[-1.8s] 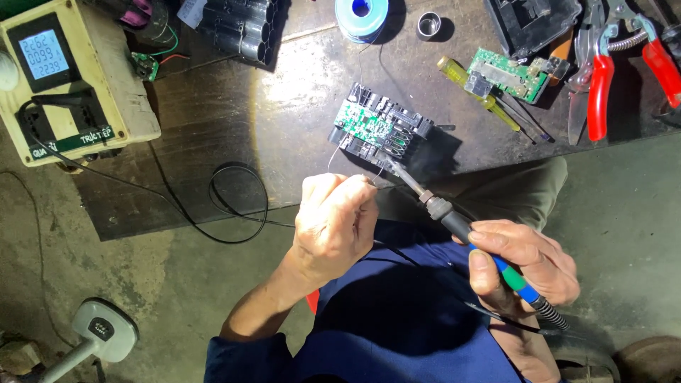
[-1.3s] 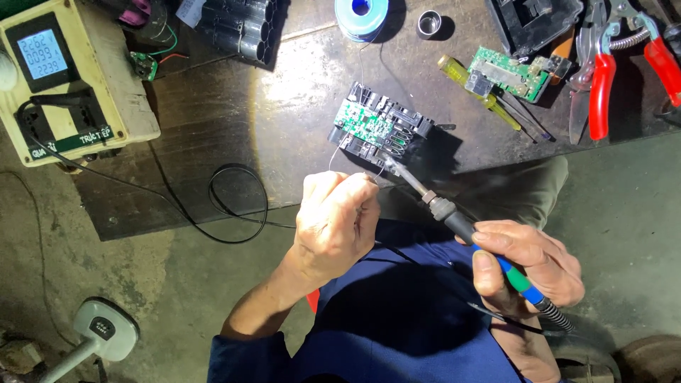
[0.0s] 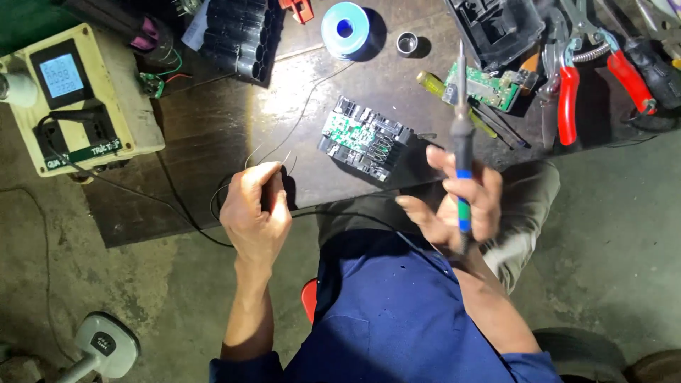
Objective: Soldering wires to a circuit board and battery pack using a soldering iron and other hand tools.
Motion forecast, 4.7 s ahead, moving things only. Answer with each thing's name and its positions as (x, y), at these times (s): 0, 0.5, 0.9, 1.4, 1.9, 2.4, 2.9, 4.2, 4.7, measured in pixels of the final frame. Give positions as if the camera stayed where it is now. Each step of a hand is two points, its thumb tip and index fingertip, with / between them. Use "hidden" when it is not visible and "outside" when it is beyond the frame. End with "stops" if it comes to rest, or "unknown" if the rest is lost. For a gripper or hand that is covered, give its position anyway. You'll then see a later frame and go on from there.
blue and green soldering iron: (463, 149) (442, 120) (451, 109) (518, 184) (500, 225) (441, 220) (428, 210) (426, 210) (494, 219)
solder wire strand: (279, 146) (264, 145) (271, 147) (317, 169) (334, 157) (305, 146) (303, 139) (304, 137) (322, 154)
black battery pack with green circuit board: (365, 138) (362, 137) (373, 99) (378, 96) stops
left hand: (272, 176)/(278, 166) (252, 178)/(257, 170) (251, 181)/(250, 177) (344, 205)/(345, 202) (369, 189)/(367, 184) (338, 175)/(336, 173) (345, 168)/(344, 162) (347, 165)/(345, 160) (363, 188)/(357, 186)
right hand: (412, 193)/(452, 182) (376, 181)/(429, 152) (369, 150)/(428, 133) (525, 218)/(523, 207) (516, 249)/(519, 241) (455, 243)/(456, 233) (439, 230)/(438, 218) (434, 231)/(437, 219) (511, 238)/(510, 239)

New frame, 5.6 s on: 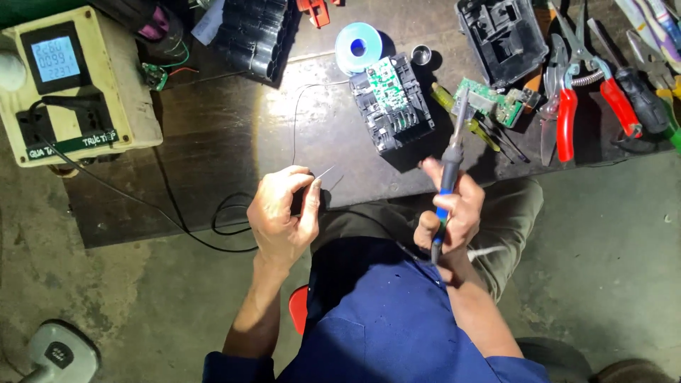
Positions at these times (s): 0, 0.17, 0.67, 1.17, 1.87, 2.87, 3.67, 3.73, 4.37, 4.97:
blue and green soldering iron: (449, 176) (415, 202) (353, 207) (418, 226) (402, 219) stops
solder wire strand: (295, 144) (292, 143) (281, 152) (290, 151) (291, 150) stops
left hand: (319, 181)/(312, 180) (317, 182)/(311, 182) (302, 189)/(294, 189) (319, 187)/(318, 185) (321, 184)/(322, 186) (320, 184)/(323, 188) (321, 182)/(323, 183) stops
right hand: (417, 220)/(431, 197) (388, 250)/(407, 230) (341, 253)/(348, 231) (424, 241)/(439, 231) (398, 231)/(410, 225) (401, 229)/(412, 221) (401, 231)/(412, 221) stops

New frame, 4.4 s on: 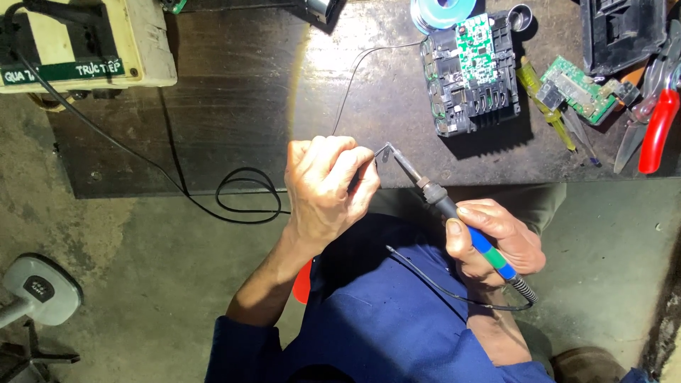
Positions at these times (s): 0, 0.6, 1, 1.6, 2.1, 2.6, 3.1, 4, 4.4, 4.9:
blue and green soldering iron: (448, 209) (448, 209) (450, 209) (451, 210) (454, 210) (449, 211) (449, 212) (456, 219) (464, 232) (462, 224)
small metal tab: (385, 154) (385, 154) (385, 154) (385, 154) (385, 154) (385, 154) (385, 154) (404, 154) (415, 148) (415, 148)
right hand: (444, 226)/(461, 216) (443, 227)/(461, 213) (448, 227)/(465, 216) (448, 225)/(464, 217) (449, 223)/(465, 216) (442, 223)/(459, 215) (442, 224)/(460, 217) (456, 232)/(471, 225) (469, 241)/(479, 235) (456, 241)/(474, 230)

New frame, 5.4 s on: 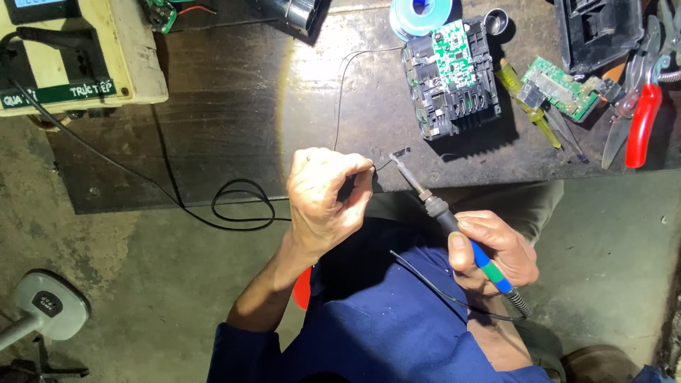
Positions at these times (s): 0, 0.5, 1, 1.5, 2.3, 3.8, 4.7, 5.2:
blue and green soldering iron: (448, 221) (450, 221) (453, 222) (449, 222) (450, 226) (479, 245) (662, 262) (662, 274)
solder wire strand: (338, 120) (341, 118) (343, 117) (345, 117) (345, 117) (306, 96) (317, 128) (317, 128)
metal tweezers: (569, 137) (569, 137) (569, 137) (569, 137) (569, 137) (569, 137) (569, 137) (595, 129)
left hand: (364, 167)/(372, 169) (370, 164)/(381, 165) (372, 165)/(382, 165) (371, 165)/(380, 168) (371, 164)/(380, 168) (321, 154)/(333, 140) (560, 198)/(582, 182) (627, 177)/(640, 177)
right hand: (450, 234)/(462, 225) (453, 235)/(464, 227) (450, 237)/(465, 228) (443, 235)/(459, 229) (446, 234)/(461, 230) (485, 259)/(495, 248) (641, 307)/(623, 272) (637, 304)/(633, 280)

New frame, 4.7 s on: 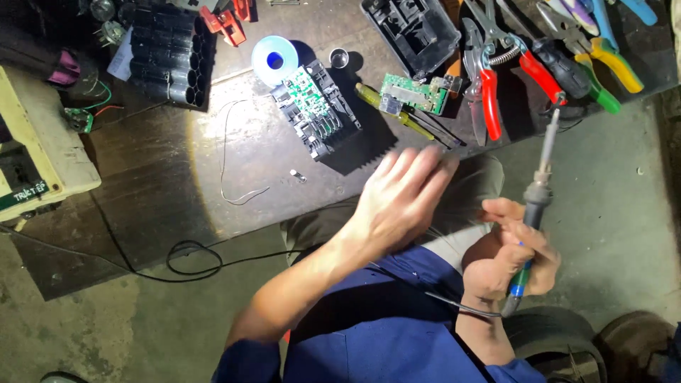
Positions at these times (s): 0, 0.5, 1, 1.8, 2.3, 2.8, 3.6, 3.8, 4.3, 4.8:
blue and green soldering iron: (533, 215) (540, 225) (496, 230) hidden hidden hidden hidden hidden hidden hidden
black battery pack with green circuit board: (317, 110) (317, 110) (317, 110) (317, 110) (317, 110) (317, 110) (317, 110) (318, 113) (340, 141) (344, 146)
metal tweezers: (438, 129) (446, 118) (393, 199) (247, 265) (178, 296) (31, 280) (146, 227) (137, 227) (125, 227) (298, 278)
left hand: (434, 182)/(446, 164) (482, 151)/(492, 148) (391, 276)/(413, 261) (227, 308)/(245, 291) (180, 326)/(205, 302) (7, 335)/(9, 313) (203, 225)/(197, 232) (185, 210)/(178, 220) (187, 222)/(161, 221) (282, 334)/(303, 324)
right hand: (525, 259)/(512, 232) (526, 257)/(527, 237) (474, 248)/(485, 251) outside outside outside (328, 165)/(376, 111) (314, 159)/(357, 122) (347, 185)/(382, 146) (346, 295)/(342, 267)

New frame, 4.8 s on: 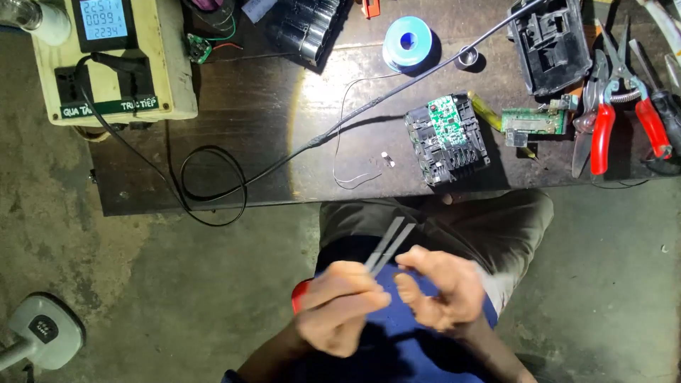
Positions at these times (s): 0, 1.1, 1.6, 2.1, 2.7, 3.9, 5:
metal tweezers: (383, 253) (424, 229) (424, 222) (435, 228) (424, 236) (429, 236) (468, 201)
small metal tab: (387, 160) (387, 160) (390, 183) (399, 201) (394, 215) (412, 211) (440, 174)
left hand: (362, 302)/(381, 299) (379, 195)/(378, 172) (381, 193)/(385, 185) (387, 208)/(390, 205) (385, 211)/(389, 211) (401, 216)/(414, 215) (426, 195)/(425, 183)
right hand: (410, 283)/(414, 255) (415, 234)/(420, 223) (416, 226)/(420, 216) (433, 235)/(432, 223) (425, 243)/(430, 232) (431, 245)/(432, 242) (468, 208)/(472, 207)

